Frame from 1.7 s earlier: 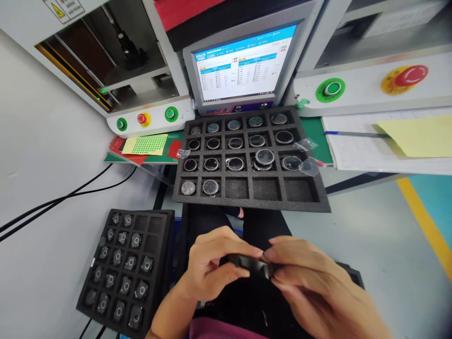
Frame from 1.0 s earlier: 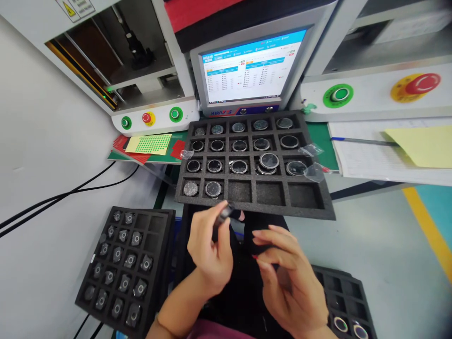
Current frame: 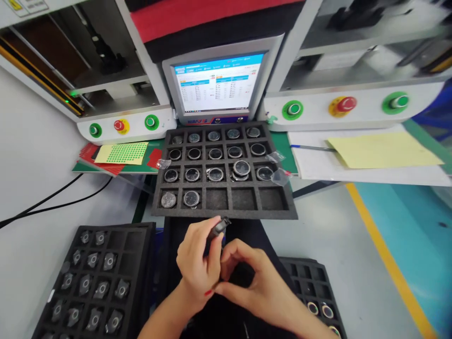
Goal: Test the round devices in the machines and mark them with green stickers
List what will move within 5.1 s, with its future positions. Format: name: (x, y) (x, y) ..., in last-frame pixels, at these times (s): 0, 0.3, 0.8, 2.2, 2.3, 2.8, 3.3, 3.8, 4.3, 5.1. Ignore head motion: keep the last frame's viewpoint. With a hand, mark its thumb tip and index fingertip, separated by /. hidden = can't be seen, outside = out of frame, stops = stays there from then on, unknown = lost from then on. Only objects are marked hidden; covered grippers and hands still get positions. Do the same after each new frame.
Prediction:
round black smartwatch: (218, 229) (219, 225) (231, 230) (232, 242) (234, 243) (237, 240) (215, 199) stops
round black smartwatch: (242, 168) (242, 168) (242, 168) (242, 168) (242, 168) (242, 168) (242, 168) (238, 166) (245, 261) (233, 259)
clear protective film: (280, 177) (280, 176) (270, 229) (229, 248) (230, 248) hidden hidden hidden hidden hidden
small red sticker: (208, 293) (192, 269) (196, 275) (199, 304) (203, 308) (214, 300) (204, 283) (195, 269) (180, 281) (182, 322)
left hand: (214, 234)/(220, 220) (219, 217)/(219, 220) (235, 226)/(234, 227) (215, 245)/(237, 232) (228, 247)/(237, 232) (235, 243)/(237, 229) (218, 199)/(224, 196) (213, 224)/(221, 213) (240, 270)/(237, 257) (239, 270)/(237, 260)
right hand: (223, 273)/(232, 272) (285, 172)/(291, 175) (281, 225)/(288, 230) (233, 253)/(239, 259) (234, 253)/(238, 259) (256, 226)/(257, 226) (291, 195)/(292, 198) (235, 171)/(238, 161) (247, 286)/(259, 242) (251, 271)/(248, 276)

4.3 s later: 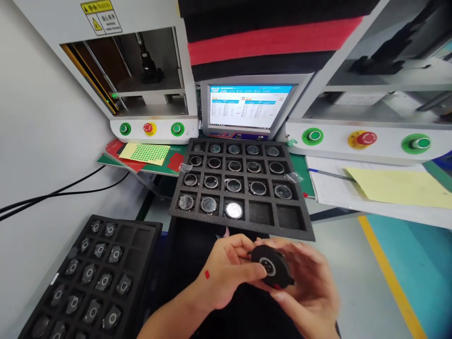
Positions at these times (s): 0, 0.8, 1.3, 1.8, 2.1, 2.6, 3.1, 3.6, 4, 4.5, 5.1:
round black smartwatch: (270, 266) (255, 264) (262, 284) (272, 294) (271, 291) (272, 297) (263, 284) (261, 276) (253, 236) (238, 220) (252, 236)
clear protective film: (295, 177) (295, 177) (295, 177) (295, 177) (295, 177) (295, 177) (295, 177) (295, 177) (295, 177) (293, 176) (268, 240)
small red sticker: (207, 274) (211, 312) (220, 312) (217, 307) (218, 304) (214, 299) (220, 299) (230, 296) (240, 279) (221, 237) (226, 264)
small red sticker: (277, 286) hidden hidden hidden hidden hidden hidden hidden (275, 230) (309, 162) (300, 224)
left hand: (272, 271)/(263, 262) (266, 273)/(265, 264) (277, 291)/(281, 274) (273, 285)/(286, 281) (274, 285)/(287, 277) (278, 289)/(286, 285) (275, 285)/(285, 272) (281, 277)/(285, 259) (256, 225)/(257, 220) (255, 207)/(247, 209) (261, 221)/(264, 230)
right hand: (279, 287)/(293, 248) (279, 276)/(280, 277) (290, 289)/(286, 289) (307, 290)/(305, 306) (302, 284)/(303, 297) (302, 290)/(300, 302) (295, 280)/(296, 281) (307, 273)/(299, 281) (278, 240)/(274, 244) (296, 166)/(310, 165) (283, 234)/(301, 226)

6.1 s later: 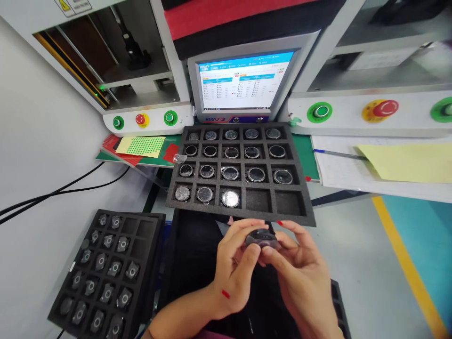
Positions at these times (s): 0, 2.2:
round black smartwatch: (261, 239) (267, 207)
left hand: (255, 242)/(270, 230) (111, 228)/(109, 231)

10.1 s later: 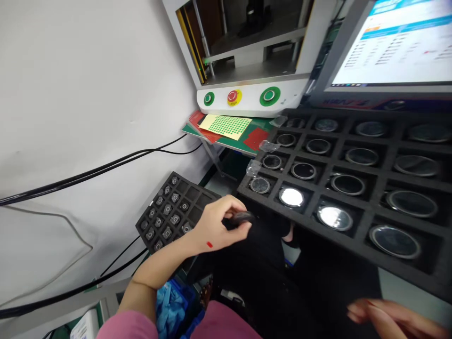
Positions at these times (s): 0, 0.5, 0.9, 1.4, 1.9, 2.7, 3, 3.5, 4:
round black smartwatch: (240, 218) (292, 251) (327, 271) (366, 309) outside (374, 324) (370, 318) (366, 323) (372, 324)
small red sticker: (210, 244) (243, 267) (273, 305) (271, 306) (275, 309) (276, 304) (278, 307) (276, 304) (273, 287)
small red sticker: hidden hidden (387, 318) (420, 329) hidden hidden hidden hidden (383, 332)
left hand: (250, 226)/(244, 218) (307, 266)/(302, 249) (344, 288)/(361, 270) outside/(404, 292) outside/(413, 303) outside/(403, 298) outside/(399, 291) (355, 336)/(405, 296) outside/(421, 289)

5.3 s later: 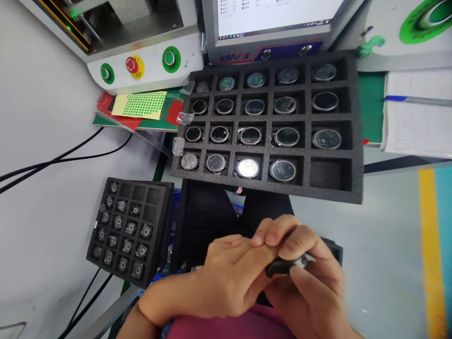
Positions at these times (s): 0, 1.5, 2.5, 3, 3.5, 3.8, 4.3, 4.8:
round black smartwatch: (288, 266) (278, 278) (267, 244) (235, 113) (236, 81) (235, 90) stops
small red sticker: hidden (200, 265) (200, 278) (217, 163) (215, 139) (250, 222) hidden hidden
small red sticker: hidden (262, 254) (266, 241) (251, 98) hidden hidden hidden hidden
left hand: (279, 273)/(287, 254) (259, 272)/(272, 288) (273, 252)/(289, 247) (245, 112)/(243, 106) (242, 99)/(245, 85) (259, 152)/(273, 129) (228, 172)/(243, 157) (217, 173)/(234, 162)
right hand: (288, 256)/(288, 266) (266, 286)/(295, 245) (271, 248)/(307, 243) (320, 194)/(346, 175) (313, 199)/(316, 195) (256, 226)/(251, 222) (234, 236)/(232, 238) (225, 233)/(224, 239)

